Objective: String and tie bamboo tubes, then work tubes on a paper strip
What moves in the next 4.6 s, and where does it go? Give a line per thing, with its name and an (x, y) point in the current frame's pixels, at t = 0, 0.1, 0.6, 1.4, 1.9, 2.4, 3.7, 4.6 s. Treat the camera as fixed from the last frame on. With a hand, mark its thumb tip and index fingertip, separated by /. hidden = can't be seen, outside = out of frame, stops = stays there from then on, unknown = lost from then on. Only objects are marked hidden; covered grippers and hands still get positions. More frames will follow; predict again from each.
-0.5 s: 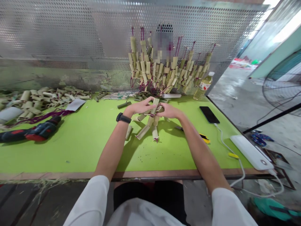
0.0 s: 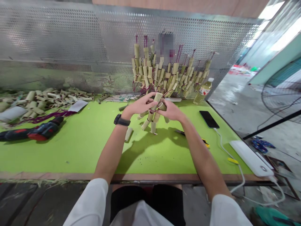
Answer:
strung bamboo tube figure: (154, 113) (154, 110) (152, 109) (149, 107) (148, 105) (152, 125) (151, 129) (151, 130)
left hand: (160, 103)/(161, 99) (160, 102)/(160, 100) (159, 98)/(157, 95) (157, 92)/(157, 89) (158, 87)/(156, 85) (160, 107)/(154, 109) (150, 122)/(149, 124) (146, 126)/(150, 127)
right hand: (156, 112)/(156, 105) (156, 110)/(157, 104) (156, 109)/(157, 103) (155, 109)/(151, 107) (156, 103)/(155, 103) (156, 121)/(157, 121) (161, 125)/(158, 125) (157, 124)/(155, 126)

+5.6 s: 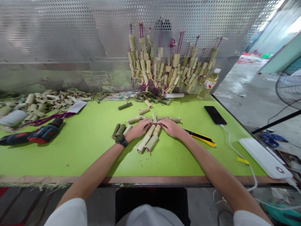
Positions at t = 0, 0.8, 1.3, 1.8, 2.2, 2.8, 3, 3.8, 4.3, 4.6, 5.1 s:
left hand: (150, 124)/(154, 126) (150, 124)/(154, 125) (150, 123)/(153, 126) (148, 123)/(154, 125) (148, 124)/(154, 125) (149, 123)/(153, 125) (149, 124)/(151, 126) (149, 125)/(151, 127) (150, 125)/(151, 128) (148, 124)/(151, 127) (149, 128)/(149, 130)
right hand: (160, 125)/(155, 125) (161, 125)/(154, 125) (160, 124)/(156, 125) (161, 125)/(155, 125) (160, 126)/(154, 125) (160, 125)/(156, 125) (160, 126)/(155, 126) (158, 130)/(151, 129) (159, 129)/(156, 128) (162, 123)/(158, 119) (155, 125)/(160, 127)

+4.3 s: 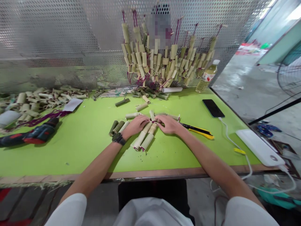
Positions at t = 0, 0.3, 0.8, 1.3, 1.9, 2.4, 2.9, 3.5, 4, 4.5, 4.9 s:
strung bamboo tube figure: (150, 127) (150, 127) (150, 129) (149, 129) (150, 128) (152, 114) (154, 96) (149, 96) (151, 96) stops
left hand: (149, 121)/(150, 123) (146, 120)/(150, 122) (148, 123)/(147, 126) (147, 122)/(148, 123) (149, 121)/(151, 121) (156, 105)/(157, 101) (159, 81)/(159, 83) (155, 79)/(156, 76) (153, 75)/(156, 78) (154, 80)/(154, 82) (157, 81)/(156, 83)
right hand: (158, 124)/(155, 123) (160, 118)/(157, 114) (154, 120)/(159, 122) (156, 123)/(156, 120) (157, 121)/(154, 118) unknown

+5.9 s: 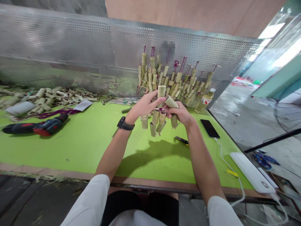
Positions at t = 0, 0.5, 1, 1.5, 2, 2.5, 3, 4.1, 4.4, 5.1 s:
left hand: (167, 97)/(165, 98) (164, 96)/(155, 102) (164, 96)/(155, 103) (162, 95)/(156, 102) (162, 98)/(155, 104) (163, 101)/(156, 105) (163, 99)/(153, 105) (159, 109)/(155, 110) (156, 99)/(150, 104) (156, 96)/(157, 99)
right hand: (164, 111)/(163, 110) (163, 110)/(163, 110) (161, 112)/(161, 108) (159, 116)/(157, 106) (154, 116)/(157, 113) (156, 115)/(157, 109) (155, 113)/(158, 113) (163, 101)/(171, 108) (163, 102)/(170, 108) (168, 98)/(168, 99)

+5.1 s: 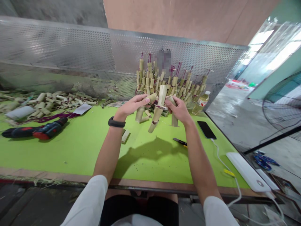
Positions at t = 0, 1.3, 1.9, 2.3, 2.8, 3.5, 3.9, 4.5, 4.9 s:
left hand: (152, 99)/(153, 102) (156, 98)/(154, 101) (159, 101)/(158, 104) (160, 95)/(158, 95) (158, 98)/(158, 99) (156, 101)/(159, 97) (156, 97)/(152, 99) (160, 98)/(158, 100) (156, 93)/(154, 103)
right hand: (163, 101)/(164, 102) (155, 112)/(157, 110) (158, 102)/(161, 101) (161, 101)/(161, 100) (158, 103)/(160, 103) (165, 102)/(165, 106) (163, 101)/(166, 105) (161, 101)/(165, 103) (161, 105)/(163, 104)

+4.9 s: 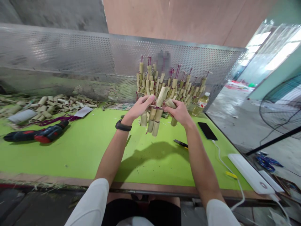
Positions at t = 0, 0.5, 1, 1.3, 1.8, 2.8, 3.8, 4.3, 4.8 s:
strung bamboo tube figure: (158, 111) (158, 108) (159, 111) (158, 111) (157, 114) (186, 122) (180, 125) (186, 123) (189, 123)
left hand: (156, 96)/(154, 105) (155, 97)/(154, 104) (155, 100)/(155, 105) (154, 101)/(154, 104) (151, 103)/(152, 106) (181, 109)/(184, 114) (178, 119)/(176, 119) (185, 117)/(183, 117) (172, 126)/(169, 127)
right hand: (161, 107)/(163, 106) (162, 101)/(162, 103) (163, 103)/(163, 106) (161, 105)/(162, 105) (160, 108)/(161, 109) (187, 111)/(190, 112) (187, 122)/(183, 120) (190, 124)/(187, 122) unknown

